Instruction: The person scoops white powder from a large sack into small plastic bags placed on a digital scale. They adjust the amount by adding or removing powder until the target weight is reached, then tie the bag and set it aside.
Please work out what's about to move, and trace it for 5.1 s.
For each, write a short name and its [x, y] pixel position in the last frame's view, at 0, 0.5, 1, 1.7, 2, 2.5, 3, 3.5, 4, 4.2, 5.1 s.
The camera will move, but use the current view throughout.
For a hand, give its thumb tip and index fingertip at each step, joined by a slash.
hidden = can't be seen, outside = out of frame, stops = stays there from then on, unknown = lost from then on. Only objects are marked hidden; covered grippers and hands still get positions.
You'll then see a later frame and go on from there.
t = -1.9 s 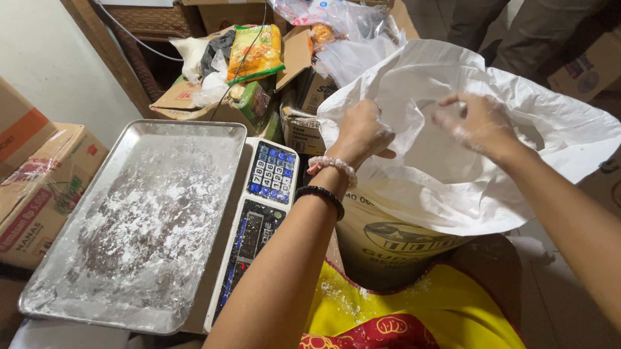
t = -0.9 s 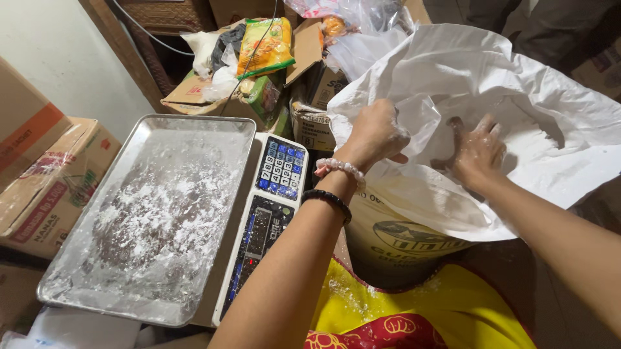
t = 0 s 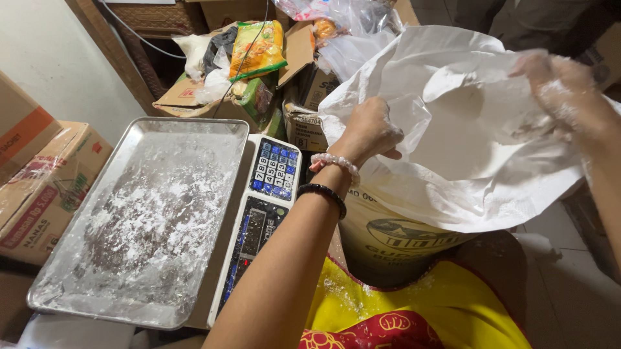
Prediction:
small clear plastic bag of white powder: [408, 126] [402, 124] [404, 122] [405, 123] [406, 124] [413, 125] [410, 130] [398, 101] [386, 66] [366, 54] [145, 128]
left hand: [392, 133]/[385, 130] [398, 133]/[388, 133] [399, 132]/[391, 132] [403, 133]/[393, 127] [404, 133]/[394, 129] [396, 130]/[390, 128] [395, 123]/[386, 123] [402, 54]/[395, 66] outside outside [109, 78]/[114, 96]
right hand: [527, 59]/[510, 78] [472, 48]/[496, 37] [447, 51]/[472, 39] [439, 57]/[467, 32] [447, 60]/[473, 37] [490, 89]/[515, 76] [426, 114]/[436, 118] [454, 54]/[461, 58] outside outside [170, 45]/[184, 42]

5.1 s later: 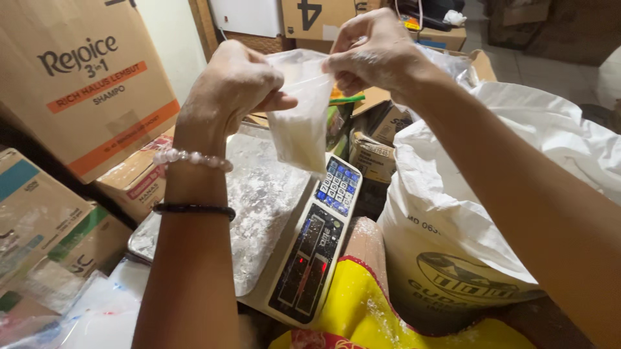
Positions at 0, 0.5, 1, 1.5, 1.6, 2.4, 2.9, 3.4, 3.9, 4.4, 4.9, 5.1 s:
small clear plastic bag of white powder: [299, 114] [245, 131] [235, 163] [236, 165] [236, 166] [231, 171] [229, 164] stops
left hand: [280, 79]/[281, 91] [222, 108]/[223, 112] [213, 147]/[213, 153] [214, 150]/[214, 152] [215, 149]/[213, 152] [206, 145]/[207, 139] [190, 126]/[187, 122] [186, 128]/[186, 121] [189, 128]/[187, 121] [175, 123]/[172, 119] [183, 123]/[182, 118] [208, 114]/[208, 106]
right hand: [325, 64]/[333, 63] [258, 89]/[263, 87] [249, 123]/[246, 122] [236, 142]/[244, 145] [245, 140]/[242, 137] [226, 145]/[228, 136] [217, 139]/[221, 129] [221, 133]/[223, 127] [221, 127]/[220, 122] [243, 111]/[244, 108] [314, 111]/[311, 108] [325, 116]/[321, 111]

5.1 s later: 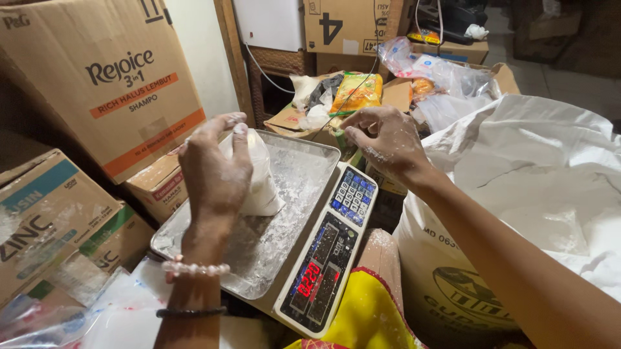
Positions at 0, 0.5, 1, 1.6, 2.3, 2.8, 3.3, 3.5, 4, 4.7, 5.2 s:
blue plastic scoop: hidden hidden hidden hidden hidden [470, 206] [476, 201] [487, 202] [513, 198] [490, 205] [543, 175]
left hand: [238, 125]/[239, 118] [330, 150]/[333, 138] [383, 161]/[385, 151] [513, 228]/[485, 213] [456, 243]/[475, 230] [464, 244]/[484, 218] [475, 234]/[492, 235] [475, 235]/[490, 232] [477, 237]/[494, 232] [480, 240]/[490, 231] [460, 191]/[485, 162]
right hand: [347, 129]/[343, 124] [391, 132]/[388, 124] [474, 117]/[487, 110] [498, 222]/[490, 214] [499, 238]/[498, 230] [495, 215]/[494, 213] [501, 205]/[500, 204] [505, 202]/[507, 200] [540, 204]/[541, 205] [520, 214]/[514, 219] [594, 187]/[613, 214]

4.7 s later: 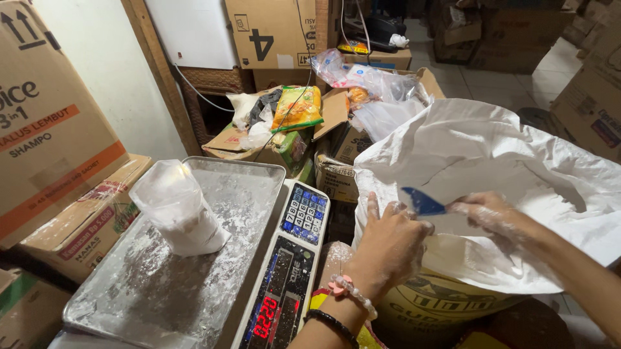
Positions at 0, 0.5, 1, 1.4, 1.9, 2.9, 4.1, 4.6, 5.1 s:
blue plastic scoop: [427, 204] [466, 169] [357, 133] [212, 159] [170, 167] [148, 147] [302, 129] [442, 144] [421, 196]
left hand: [419, 247]/[427, 235] [390, 205]/[407, 172] [209, 153]/[220, 135] [107, 192]/[111, 183] [120, 194]/[93, 179] [103, 184]/[101, 183] [236, 157]/[246, 146] [344, 181]/[352, 173] [397, 208]/[390, 198]
right hand: [453, 209]/[450, 214] [508, 175]/[527, 198] [406, 131]/[401, 141] [255, 147]/[267, 159] [191, 146]/[205, 149] [183, 125]/[188, 120] [342, 126]/[351, 120] [482, 144]/[491, 146] [440, 197]/[444, 192]

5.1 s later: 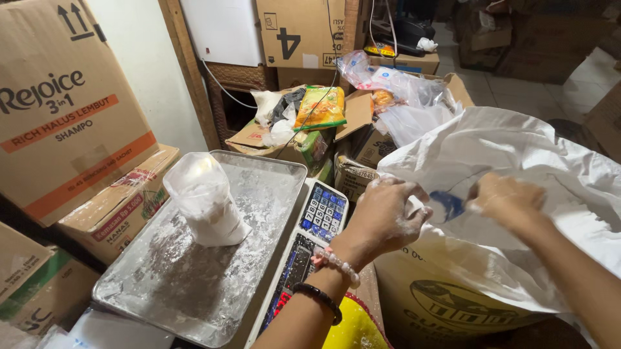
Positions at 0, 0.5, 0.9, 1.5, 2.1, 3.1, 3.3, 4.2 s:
blue plastic scoop: [449, 205] [451, 207] [468, 204] [477, 183] [415, 146] [224, 148] [214, 153] [174, 155]
left hand: [430, 214]/[423, 203] [430, 220]/[424, 208] [430, 219]/[424, 209] [409, 195]/[407, 189] [289, 149]/[295, 143] [165, 167]/[163, 163] [161, 170]/[149, 162] [148, 178]/[146, 164]
right hand: [470, 208]/[475, 203] [475, 212]/[476, 214] [503, 215]/[503, 221] [524, 189]/[531, 204] [465, 145]/[469, 163] [267, 137]/[277, 150] [255, 141]/[266, 149] [215, 123]/[223, 133]

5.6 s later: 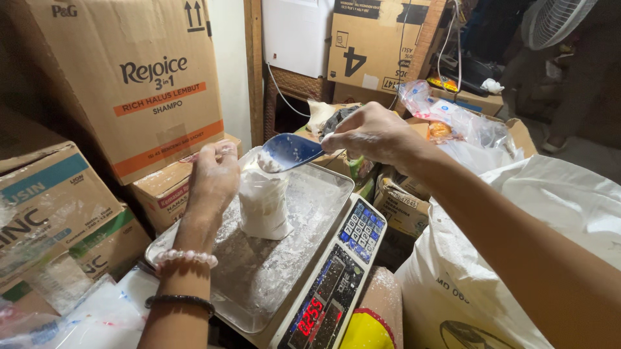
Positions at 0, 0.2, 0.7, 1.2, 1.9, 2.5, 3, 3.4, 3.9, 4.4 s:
blue plastic scoop: [293, 151] [281, 159] [271, 164] [292, 148] [294, 149] [301, 152] [309, 157] [324, 159] [365, 171] [437, 190]
left hand: [230, 146]/[228, 153] [218, 147]/[229, 160] [211, 148]/[229, 162] [212, 124]/[231, 139] [225, 121]/[241, 141] [239, 124]/[256, 146] [251, 124]/[267, 150] [267, 125]/[281, 152] [313, 134]/[310, 168] [395, 156]/[399, 193]
right hand: [324, 146]/[328, 145] [310, 154]/[317, 147] [304, 158]/[308, 162] [330, 145]/[341, 155] [334, 146]/[344, 157] [344, 150]/[346, 160] [353, 156]/[352, 165] [367, 159]/[368, 170] [409, 176]/[408, 185] [490, 203]/[485, 215]

